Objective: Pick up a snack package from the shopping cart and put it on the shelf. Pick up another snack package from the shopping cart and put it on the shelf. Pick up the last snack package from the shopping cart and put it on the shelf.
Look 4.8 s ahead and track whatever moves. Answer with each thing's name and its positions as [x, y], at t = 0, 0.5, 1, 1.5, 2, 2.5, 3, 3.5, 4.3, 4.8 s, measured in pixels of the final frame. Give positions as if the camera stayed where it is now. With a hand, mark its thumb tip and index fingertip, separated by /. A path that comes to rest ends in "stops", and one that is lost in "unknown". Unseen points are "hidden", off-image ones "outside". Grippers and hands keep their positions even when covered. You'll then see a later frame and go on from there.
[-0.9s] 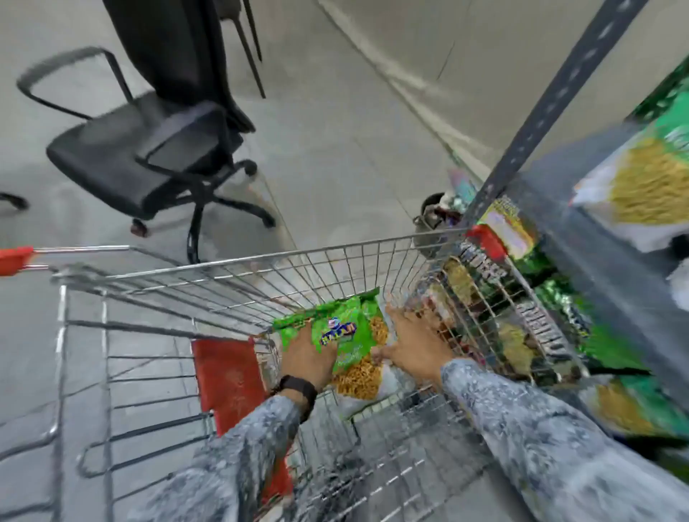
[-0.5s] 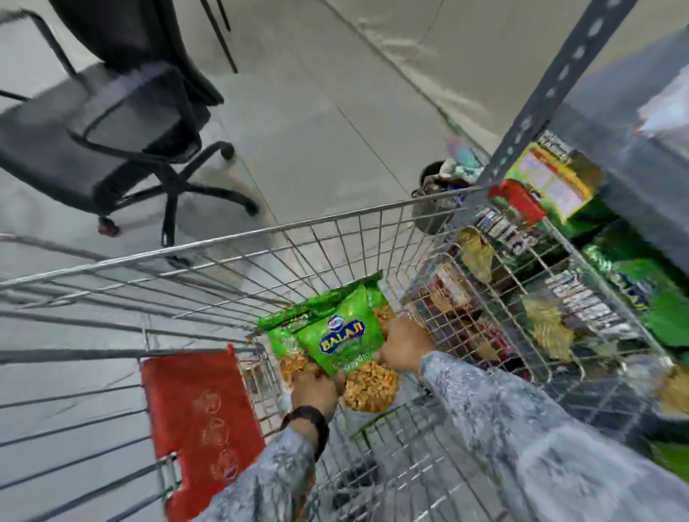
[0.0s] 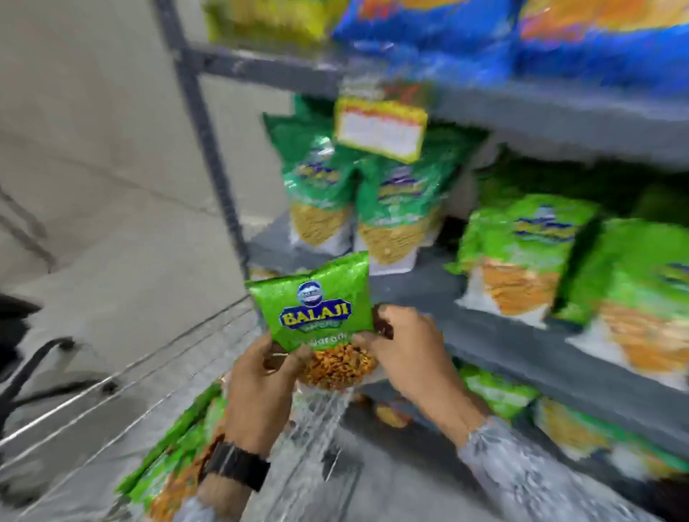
green Balaji snack package: [321, 323] [510, 286] [521, 284] stops
green Balaji snack package: [199, 430] [199, 430] [199, 430] [207, 430] [220, 424] [331, 328] outside outside stops
left hand: [310, 348]/[306, 347] [487, 295]/[472, 304] [338, 318]/[331, 304] [182, 456]/[177, 462] [220, 440]/[219, 451] [321, 356]/[321, 344] [649, 340]/[633, 324] [583, 335]/[566, 302] [156, 491]/[143, 494] [174, 492]/[177, 499]
right hand: [351, 338]/[365, 329] [531, 310]/[551, 314] [387, 328]/[380, 295] [224, 427]/[234, 390] [236, 420]/[237, 403] [358, 358]/[372, 358] outside [684, 368]/outside [205, 455]/[212, 426] [192, 470]/[206, 462]

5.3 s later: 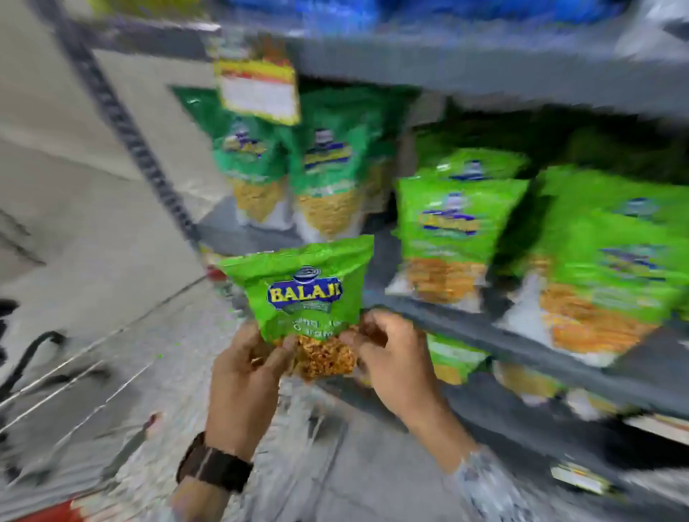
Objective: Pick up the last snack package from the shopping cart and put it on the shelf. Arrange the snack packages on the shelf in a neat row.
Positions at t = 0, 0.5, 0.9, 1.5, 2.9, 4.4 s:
green Balaji snack package: [309, 307] outside outside outside outside outside
left hand: [294, 345]/[292, 355] outside outside outside [590, 279]/[567, 248] [420, 175]/[421, 169]
right hand: [340, 338]/[353, 344] outside outside outside outside [515, 176]/[518, 177]

